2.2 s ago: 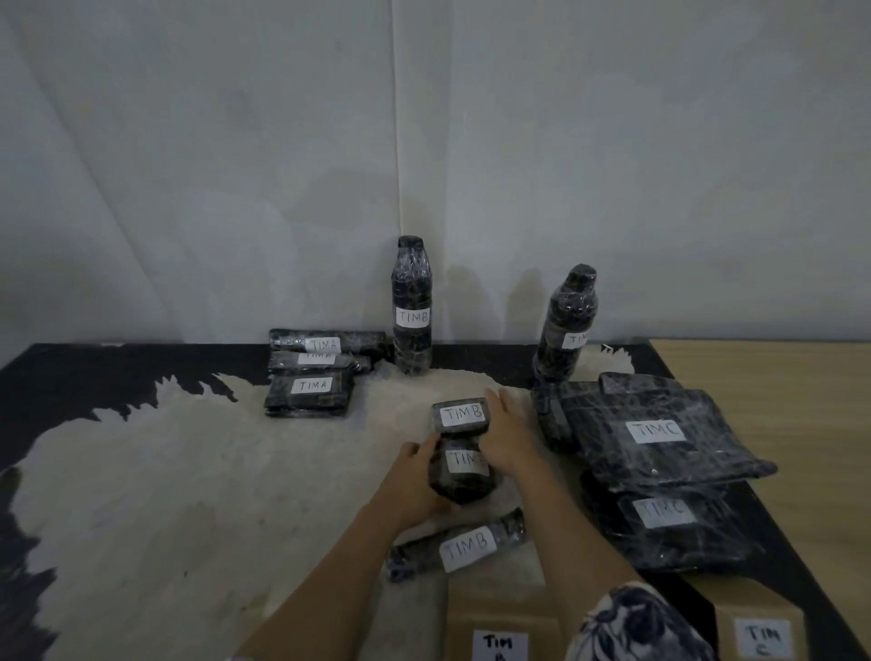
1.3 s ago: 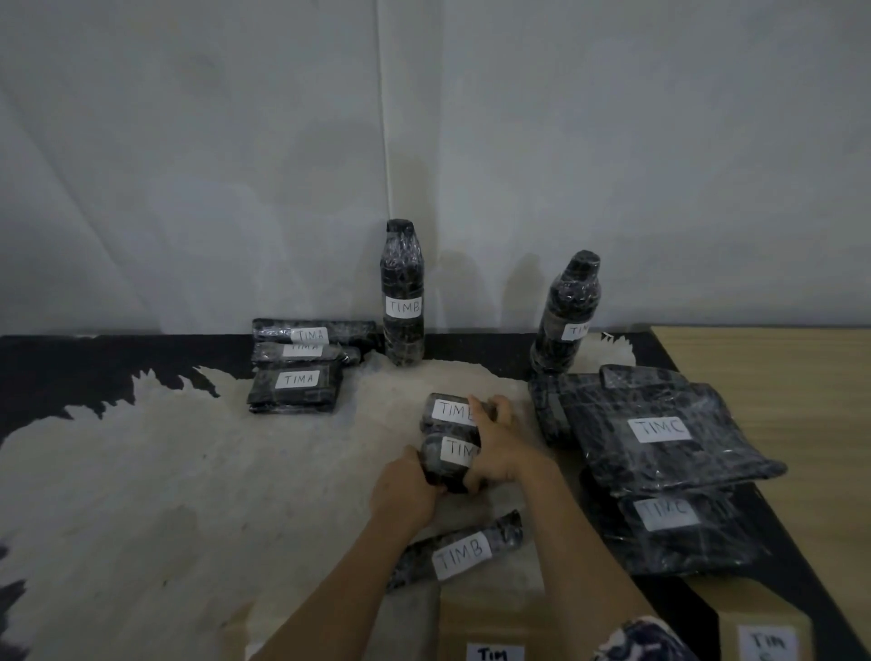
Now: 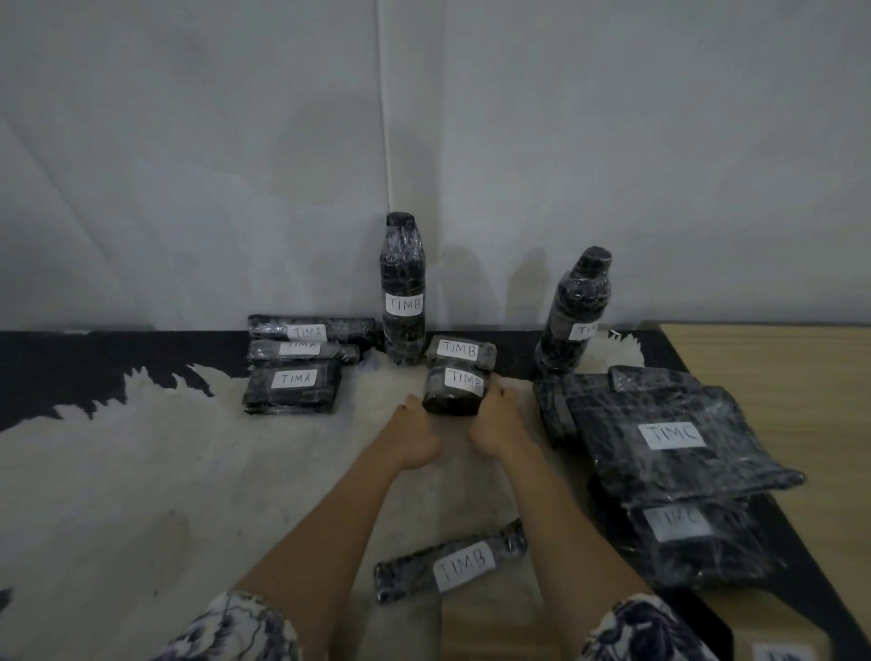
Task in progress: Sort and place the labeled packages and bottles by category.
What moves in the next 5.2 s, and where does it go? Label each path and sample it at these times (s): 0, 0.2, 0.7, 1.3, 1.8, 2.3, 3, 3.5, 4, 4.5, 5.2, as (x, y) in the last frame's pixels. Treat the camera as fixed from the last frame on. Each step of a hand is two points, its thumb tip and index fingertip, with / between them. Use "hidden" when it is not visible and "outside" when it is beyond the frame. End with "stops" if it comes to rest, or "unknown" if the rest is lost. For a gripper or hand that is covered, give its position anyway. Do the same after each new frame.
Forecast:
long narrow black TIM B package: (452, 563) (452, 563) (447, 526) (440, 437) (435, 424) (447, 430) (429, 426) stops
black wrapped TIM C bottle: (574, 312) (574, 312) (574, 312) (574, 312) (574, 312) (574, 312) (574, 312) (602, 296) (623, 291) stops
rectangular black TIM C package: (653, 377) (653, 377) (653, 377) (653, 377) (653, 377) (653, 377) (653, 377) (653, 377) (653, 377) (653, 377) (655, 406)
left hand: (433, 440)/(416, 404) (444, 478)/(420, 447) (416, 530)/(413, 510) (403, 436)/(392, 427) (404, 426)/(377, 397) (443, 445)/(417, 404) (559, 347)/(535, 344) (608, 286)/(584, 314) (614, 280)/(611, 291) (620, 308)/(592, 317) (622, 402)/(595, 404)
right hand: (481, 422)/(495, 378) (481, 448)/(486, 433) (485, 525)/(471, 508) (468, 442)/(493, 422) (463, 427)/(491, 407) (502, 426)/(522, 393) (597, 364)/(602, 347) (609, 323)/(613, 309) (628, 317)/(626, 310) (649, 331)/(651, 328) (729, 382)/(727, 414)

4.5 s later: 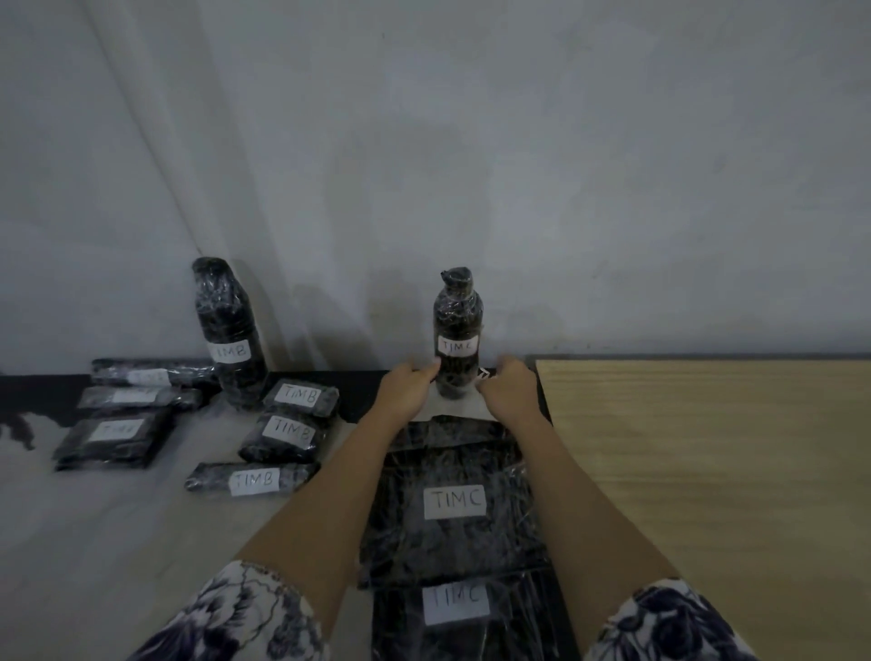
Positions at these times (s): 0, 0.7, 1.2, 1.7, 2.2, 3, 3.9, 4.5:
wide flat black TIM C package: (455, 510) (444, 504) (398, 494) (359, 485) (365, 540) (300, 447) (315, 467) (270, 460)
rectangular black TIM C package: (465, 429) (465, 475) (465, 524) (582, 461) (406, 533) outside hidden hidden
black TIM C package with bold lettering: (411, 436) (411, 436) (411, 436) (411, 436) (411, 436) (411, 436) (436, 446) (456, 416)
left hand: (436, 354)/(425, 360) (397, 465)/(385, 463) unknown
right hand: (479, 376)/(485, 372) (520, 440)/(521, 475) (475, 515)/(503, 536) (555, 450)/(581, 454) (392, 484)/(411, 519) (450, 594)/(564, 620) (440, 488)/(483, 468) (492, 443)/(499, 445)

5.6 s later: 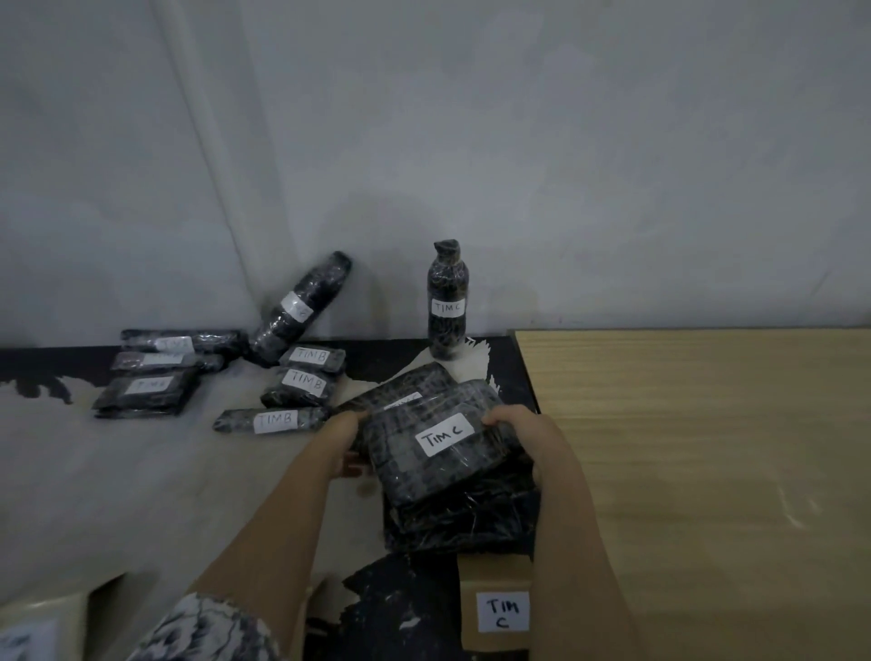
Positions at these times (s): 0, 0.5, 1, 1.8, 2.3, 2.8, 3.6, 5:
wide flat black TIM C package: (392, 398) (400, 394) (388, 398) (399, 397) (404, 399) (444, 417) (429, 413) (434, 416)
rectangular black TIM C package: (461, 507) (452, 521) (442, 492) (394, 396) (401, 398) (438, 426) (424, 429) (432, 435)
black TIM C package with bold lettering: (442, 440) (440, 440) (438, 430) (383, 358) (390, 360) (441, 374) (426, 368) (449, 366)
black TIM C package with faint lettering: (460, 536) (455, 546) (448, 524) (405, 427) (411, 430) (441, 454) (429, 455) (437, 458)
left hand: (373, 414)/(375, 432) (376, 387)/(407, 459) (423, 450)/(403, 458) (371, 366)/(357, 408) (371, 372)/(378, 409) (413, 372)/(425, 391) (396, 358)/(408, 377) (362, 381)/(377, 397)
right hand: (477, 416)/(489, 424) (477, 423)/(481, 447) (474, 418)/(473, 439) (414, 336)/(429, 363) (424, 341)/(427, 363) (476, 371)/(476, 401) (459, 447)/(485, 351) (489, 361)/(497, 372)

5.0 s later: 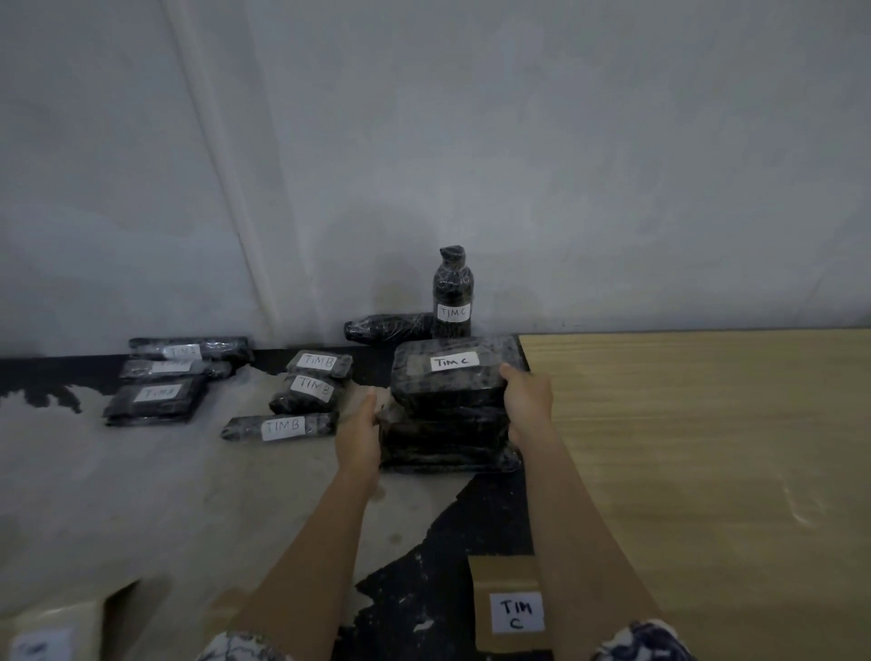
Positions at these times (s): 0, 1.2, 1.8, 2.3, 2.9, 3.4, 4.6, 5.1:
wide flat black TIM C package: (444, 418) (469, 432) (468, 397) (465, 388) (481, 384) stops
rectangular black TIM C package: (445, 436) (471, 452) (469, 415) (466, 405) (482, 398) stops
black TIM C package with bold lettering: (457, 369) (464, 387) (463, 356) (461, 347) (473, 348) stops
black TIM C package with faint lettering: (448, 461) (473, 476) (466, 434) (463, 424) (476, 411) stops
black wrapped TIM B bottle: (393, 328) (393, 328) (393, 328) (393, 328) (393, 328) (403, 325) (273, 291) (264, 310)
left hand: (373, 385)/(386, 401) (422, 383)/(436, 414) (430, 356)/(437, 388) (431, 346)/(430, 384) (350, 341)/(324, 354) (304, 363)/(296, 362) (279, 316)/(257, 287) (280, 328)/(244, 314)
right hand: (497, 364)/(504, 375) (502, 390)/(488, 403) (497, 352)/(487, 369) (492, 345)/(483, 362) (386, 319)/(398, 304) (361, 328)/(361, 309) (263, 261)/(250, 238) (236, 273)/(251, 259)

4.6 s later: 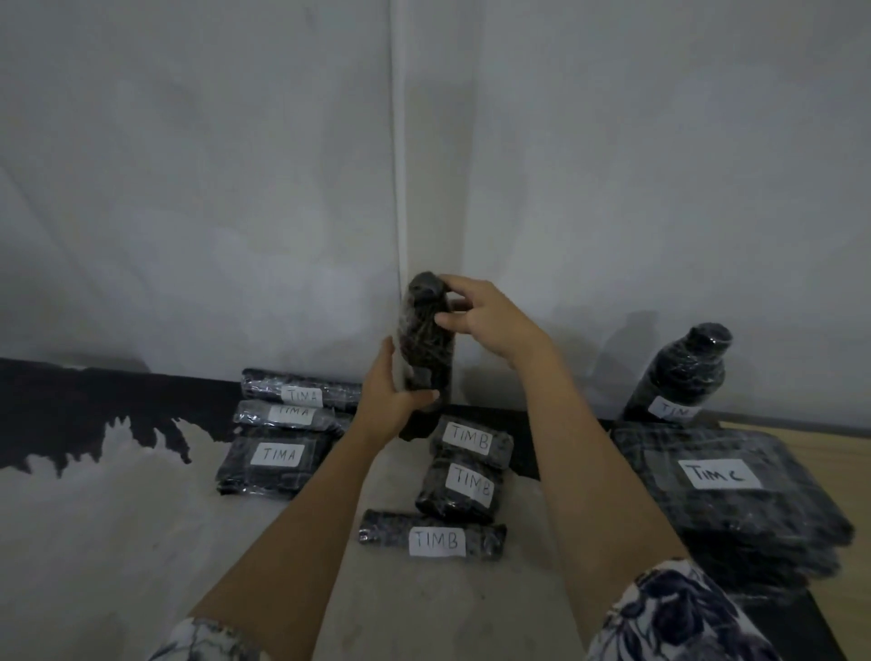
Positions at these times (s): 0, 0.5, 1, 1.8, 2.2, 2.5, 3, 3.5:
black wrapped TIM B bottle: (426, 343) (409, 363) (405, 364) (417, 358) (418, 357) (424, 352) stops
left hand: (441, 388)/(408, 338) (433, 397)/(386, 368) (422, 406)/(385, 376) (422, 401)/(381, 373) (421, 400)/(399, 385) (426, 392)/(407, 383) (419, 402)/(410, 381) (413, 415)/(402, 404)
right hand: (437, 320)/(419, 283) (397, 329)/(409, 304) (401, 324)/(414, 312) (402, 343)/(423, 305) (408, 346)/(444, 296) (421, 339)/(448, 296) (422, 335)/(447, 296) (439, 370)/(482, 326)

